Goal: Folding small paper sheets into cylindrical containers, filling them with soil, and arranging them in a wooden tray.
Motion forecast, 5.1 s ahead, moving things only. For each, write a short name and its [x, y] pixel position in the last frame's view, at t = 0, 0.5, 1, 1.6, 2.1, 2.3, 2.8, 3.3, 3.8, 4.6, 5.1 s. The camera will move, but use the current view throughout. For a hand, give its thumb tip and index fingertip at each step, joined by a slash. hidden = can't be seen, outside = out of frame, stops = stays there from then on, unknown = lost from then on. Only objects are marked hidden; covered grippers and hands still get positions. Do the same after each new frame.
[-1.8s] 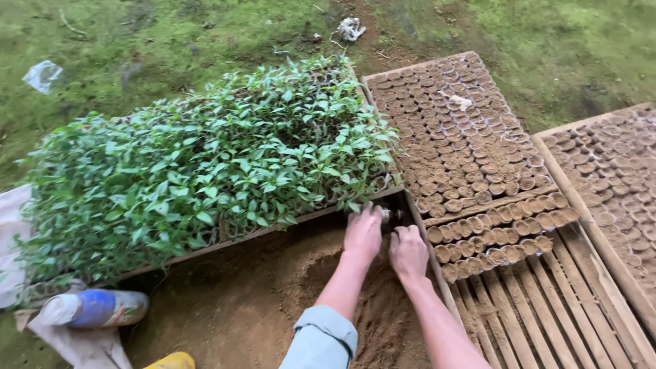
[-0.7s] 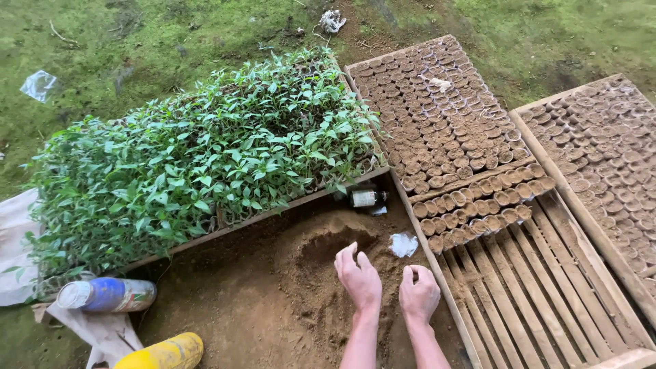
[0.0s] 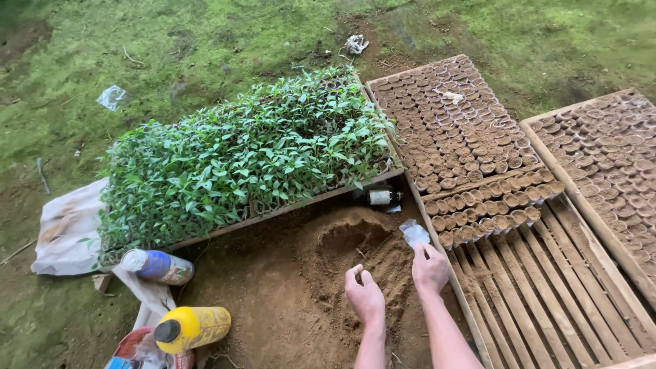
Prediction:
small translucent paper sleeve: [417, 238] [414, 249] [368, 277] [361, 284] [361, 289] [364, 292] [361, 293] [357, 290] [363, 283] [353, 286] [353, 283]
left hand: [365, 274]/[361, 266] [375, 278]/[373, 267] [364, 277]/[365, 269] [353, 277]/[356, 277] [353, 280]/[357, 282] [358, 282]/[361, 284] [354, 283]/[358, 285] [349, 281]/[353, 284] [350, 295]/[352, 281] [358, 299]/[351, 280] [349, 288]/[351, 288]
right hand: [420, 245]/[419, 243] [414, 257]/[410, 259] [384, 282]/[377, 290] [367, 282]/[369, 280] [362, 295]/[363, 281] [362, 293]/[360, 285] [363, 293]/[362, 287] [361, 290]/[365, 290] [364, 289]/[364, 291] [357, 293]/[355, 303] [359, 286]/[359, 291]

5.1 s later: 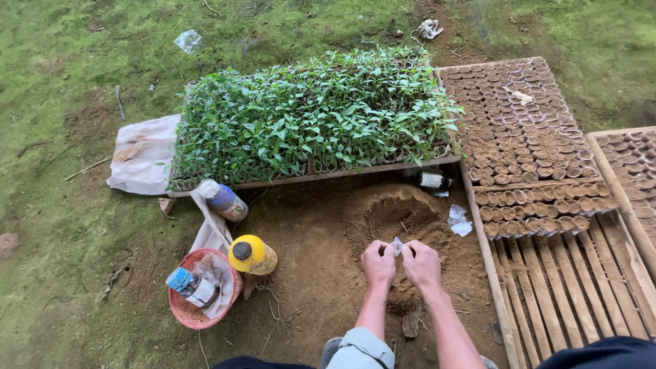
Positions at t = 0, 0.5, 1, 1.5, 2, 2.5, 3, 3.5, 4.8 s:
small translucent paper sleeve: [397, 246] [365, 240] [364, 243] [379, 247] [385, 248] [382, 249] [386, 250] [383, 246] [378, 249]
left hand: [392, 250]/[393, 251] [359, 243]/[363, 245] [356, 246]/[360, 250] [376, 253]/[377, 254] [384, 254]/[387, 255] [386, 255]/[389, 255] [386, 253]/[388, 252] [378, 245]/[380, 248] [368, 241]/[373, 235]
right hand: [403, 249]/[401, 254] [372, 233]/[373, 216] [387, 260]/[382, 262] [388, 243]/[384, 240] [393, 247]/[389, 243] [396, 250]/[390, 244] [395, 252]/[396, 261] [390, 243]/[390, 249] [386, 276]/[395, 265]

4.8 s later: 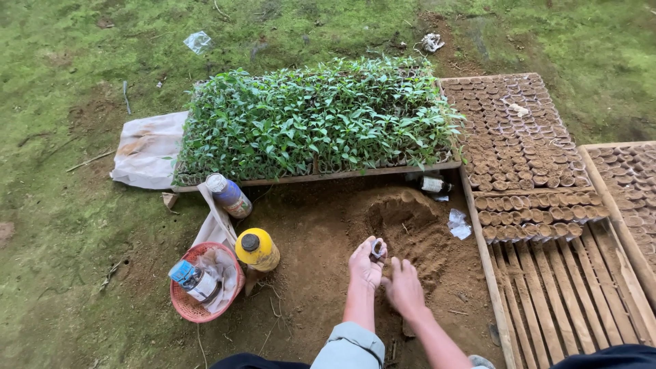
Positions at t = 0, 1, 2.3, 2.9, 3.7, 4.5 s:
small translucent paper sleeve: [377, 250] [384, 244] [386, 246] [379, 240] [389, 240] [387, 240]
left hand: [367, 242]/[372, 236] [370, 235]/[375, 233] [374, 235]/[380, 234] [367, 235]/[381, 232] [374, 231]/[381, 227] [372, 232]/[380, 229]
right hand: [384, 276]/[393, 266] [391, 236]/[387, 233] [391, 250]/[390, 246] [386, 287]/[391, 279] [399, 233]/[394, 226] [394, 232]/[400, 228]

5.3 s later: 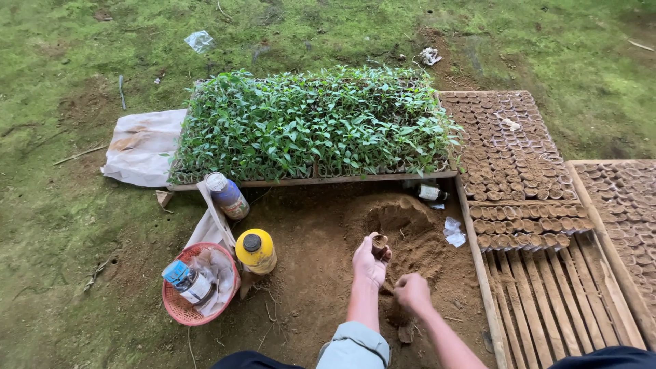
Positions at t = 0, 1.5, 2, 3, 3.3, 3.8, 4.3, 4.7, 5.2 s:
small translucent paper sleeve: [380, 246] [383, 245] [390, 243] [444, 255] [494, 256] [554, 243] [564, 229] [562, 229] [576, 236]
left hand: [366, 237]/[374, 231] [366, 233]/[375, 230] [377, 231]/[384, 227] [435, 242]/[442, 241] [498, 254]/[488, 245] [443, 273]/[442, 245] [458, 267]/[446, 243] [458, 267]/[447, 244] [436, 264]/[442, 257]
right hand: [398, 292]/[393, 294] [395, 260]/[394, 257] [400, 233]/[404, 230] [452, 246]/[451, 246] [502, 255]/[497, 252] [562, 243]/[556, 241] [562, 223]/[560, 222] [570, 230]/[565, 232] [472, 232]/[472, 230]

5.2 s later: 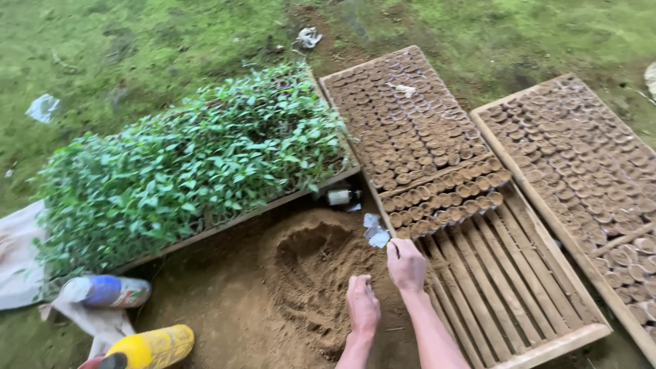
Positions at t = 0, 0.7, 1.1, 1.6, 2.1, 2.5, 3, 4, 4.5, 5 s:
small translucent paper sleeve: [379, 239] [380, 239] [340, 269] [330, 282] [326, 290] [329, 293] [336, 288] [342, 291] [340, 295] [349, 297]
left hand: [367, 288]/[371, 278] [331, 306]/[336, 299] [322, 281]/[335, 279] [323, 283]/[323, 284] [321, 287]/[321, 288] [329, 299]/[324, 292] [335, 297]/[334, 295] [335, 293]/[338, 295] [338, 294]/[343, 298] [343, 295]/[345, 300]
right hand: [390, 244]/[391, 241] [382, 246]/[380, 245] [344, 274]/[341, 276] [331, 289]/[332, 290] [325, 298]/[326, 297] [332, 299]/[332, 302] [342, 295]/[341, 298] [350, 291]/[348, 289] [339, 294]/[344, 289] [356, 292]/[358, 295]

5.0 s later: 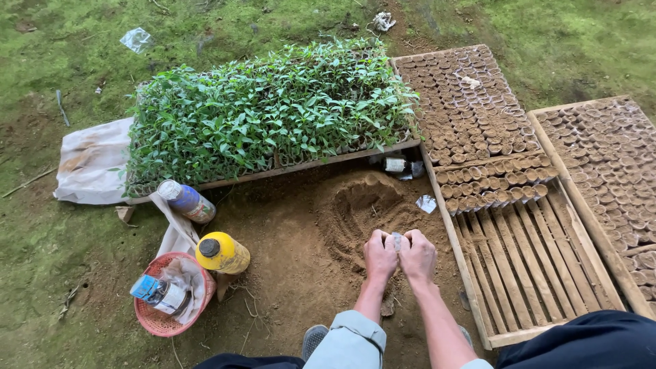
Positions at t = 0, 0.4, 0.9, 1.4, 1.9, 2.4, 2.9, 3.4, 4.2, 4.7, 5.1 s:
small translucent paper sleeve: [397, 241] [397, 239] [396, 234] [383, 237] [342, 224] [340, 225] [349, 228] [356, 235] [361, 233] stops
left hand: [393, 237]/[393, 242] [393, 239]/[391, 236] [399, 240]/[393, 239] [381, 239]/[382, 239] [335, 228]/[340, 229] [336, 228]/[337, 230] [344, 230]/[347, 234] [356, 238]/[357, 240] [360, 234]/[360, 239] [362, 232]/[363, 237] [364, 232]/[365, 236]
right hand: [402, 239]/[403, 242] [401, 239]/[402, 241] [400, 236]/[400, 236] [391, 238]/[391, 235] [347, 271]/[367, 246] [351, 226]/[361, 221] [359, 230]/[360, 234] [365, 234]/[367, 234] [373, 229]/[370, 225] stops

